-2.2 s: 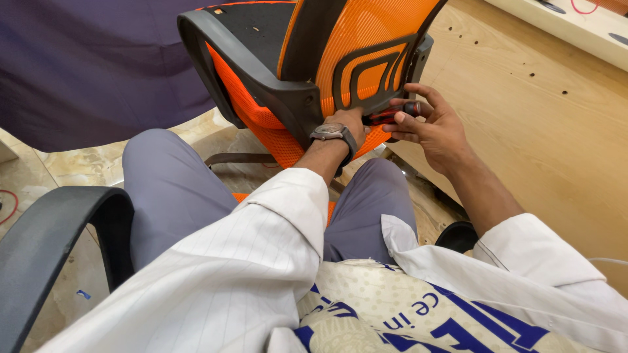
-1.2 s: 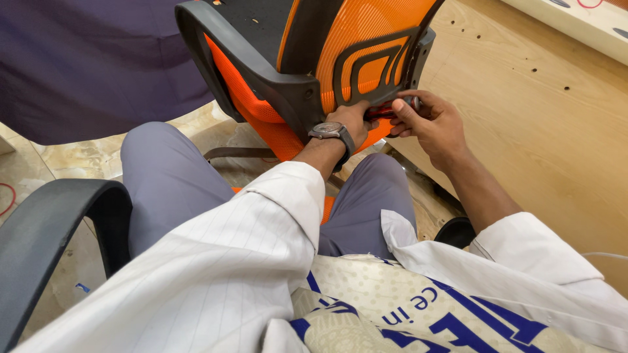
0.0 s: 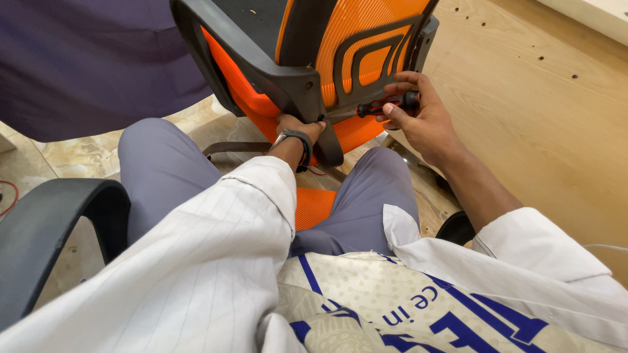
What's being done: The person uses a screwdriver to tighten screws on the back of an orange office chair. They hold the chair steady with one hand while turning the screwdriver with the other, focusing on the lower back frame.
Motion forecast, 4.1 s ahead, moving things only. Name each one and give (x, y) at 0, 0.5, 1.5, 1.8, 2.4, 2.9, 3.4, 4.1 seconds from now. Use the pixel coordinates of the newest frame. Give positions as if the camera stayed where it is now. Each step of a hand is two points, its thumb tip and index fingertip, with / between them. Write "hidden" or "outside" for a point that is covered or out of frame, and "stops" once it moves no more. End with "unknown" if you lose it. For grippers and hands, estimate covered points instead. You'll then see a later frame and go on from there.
left hand: (324, 124)/(294, 126) (325, 139)/(308, 132) (335, 116)/(333, 111) (325, 119)/(323, 99) (324, 135)/(319, 113) (315, 99)/(280, 91) (325, 128)/(317, 117) (345, 115)/(336, 110)
right hand: (390, 108)/(397, 79) (391, 115)/(392, 81) (396, 108)/(398, 81) (396, 106)/(396, 82) (396, 106)/(397, 84) (391, 102)/(398, 81) (392, 98)/(399, 77) (393, 91)/(400, 82)

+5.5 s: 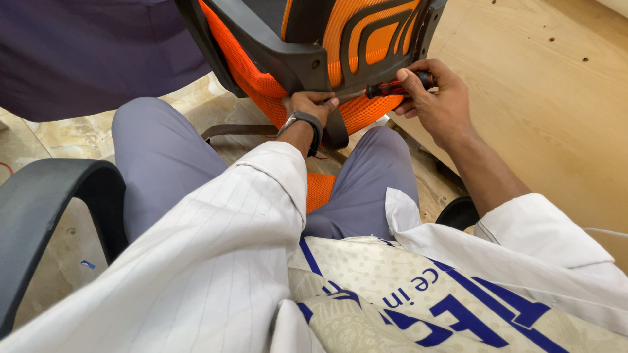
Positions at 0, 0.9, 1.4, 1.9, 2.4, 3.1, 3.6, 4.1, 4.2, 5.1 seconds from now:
left hand: (338, 100)/(333, 95) (351, 103)/(340, 93) (343, 98)/(341, 94) (341, 104)/(339, 95) (341, 105)/(340, 98) (337, 116)/(335, 93) (343, 103)/(335, 90) (338, 116)/(335, 92) (336, 116)/(335, 91) (338, 100)/(334, 93)
right hand: (403, 76)/(406, 72) (403, 77)/(411, 62) (401, 78)/(410, 62) (407, 80)/(410, 73) (412, 86)/(417, 73) (404, 75)/(411, 73) (402, 73)/(413, 66) (402, 71)/(408, 65) (401, 75)/(407, 54) (398, 77)/(415, 59)

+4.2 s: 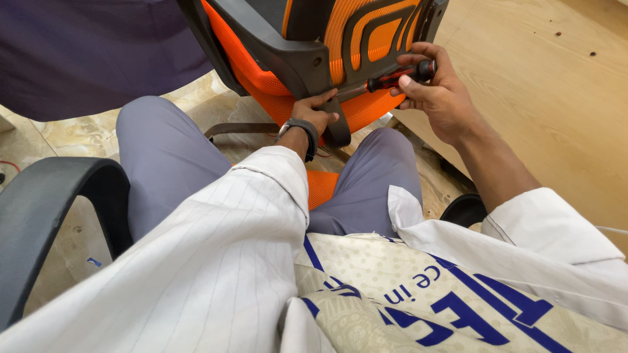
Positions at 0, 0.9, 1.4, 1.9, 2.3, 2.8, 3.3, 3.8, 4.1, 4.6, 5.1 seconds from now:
red and black screwdriver: (383, 82) (385, 82) (384, 81) (386, 81) (384, 82) (404, 71) (398, 83) (385, 53) (388, 65) (343, 84) (404, 89)
left hand: (339, 114)/(337, 90) (340, 98)/(337, 91) (345, 96)/(346, 91) (362, 93)/(356, 83) (362, 93)/(359, 93) (329, 94)/(329, 71) (326, 85)/(330, 40) (316, 87)/(323, 34) (333, 91)/(325, 36) (274, 67)/(261, 17) (299, 36)/outside
right hand: (404, 73)/(410, 51) (401, 75)/(418, 56) (400, 83)/(411, 56) (410, 81)/(425, 51) (399, 76)/(415, 65) (444, 35)/(438, 41) (390, 33)/(405, 12) outside (408, 12)/(410, 16) (363, 28)/(368, 35) (394, 28)/(408, 3)

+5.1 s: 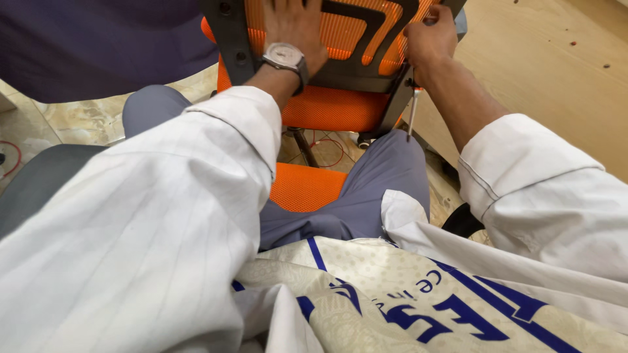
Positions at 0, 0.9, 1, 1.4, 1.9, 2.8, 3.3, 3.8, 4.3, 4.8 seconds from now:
red and black screwdriver: (416, 92) (422, 97) (423, 94) (421, 98) (423, 112) (417, 103) (427, 107) (429, 107) (432, 94) (402, 130)
orange mesh office chair: (332, 44) (316, 45) (310, 45) (305, 45) (300, 58) (277, 68) (291, 54) (293, 45) (295, 43) (279, 56)
left hand: (313, 36)/outside (315, 84)/(304, 75) (328, 91)/(325, 79) (369, 113)/(362, 89) (366, 128)/(362, 103) (360, 97)/(352, 82) (360, 123)/(355, 85) (376, 93)/(360, 76) (372, 105)/(389, 81) (348, 156)/(363, 124)
right hand: (409, 31)/(424, 7) (411, 45)/(423, 42) (411, 36)/(417, 41) (406, 45)/(420, 48) (402, 58)/(410, 73) (415, 40)/(414, 55) (420, 48)/(419, 62) (413, 55)/(418, 62) (441, 64)/(448, 71) (413, 107)/(418, 105)

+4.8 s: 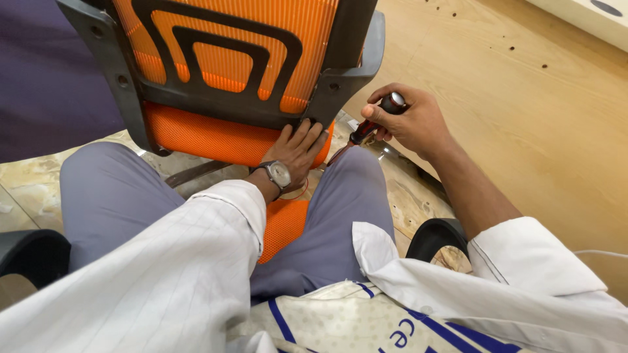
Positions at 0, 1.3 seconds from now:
red and black screwdriver: (361, 133) (349, 91)
left hand: (317, 165)/(326, 130) (343, 107)/(343, 90)
right hand: (367, 108)/(373, 106) (353, 79)/(366, 54)

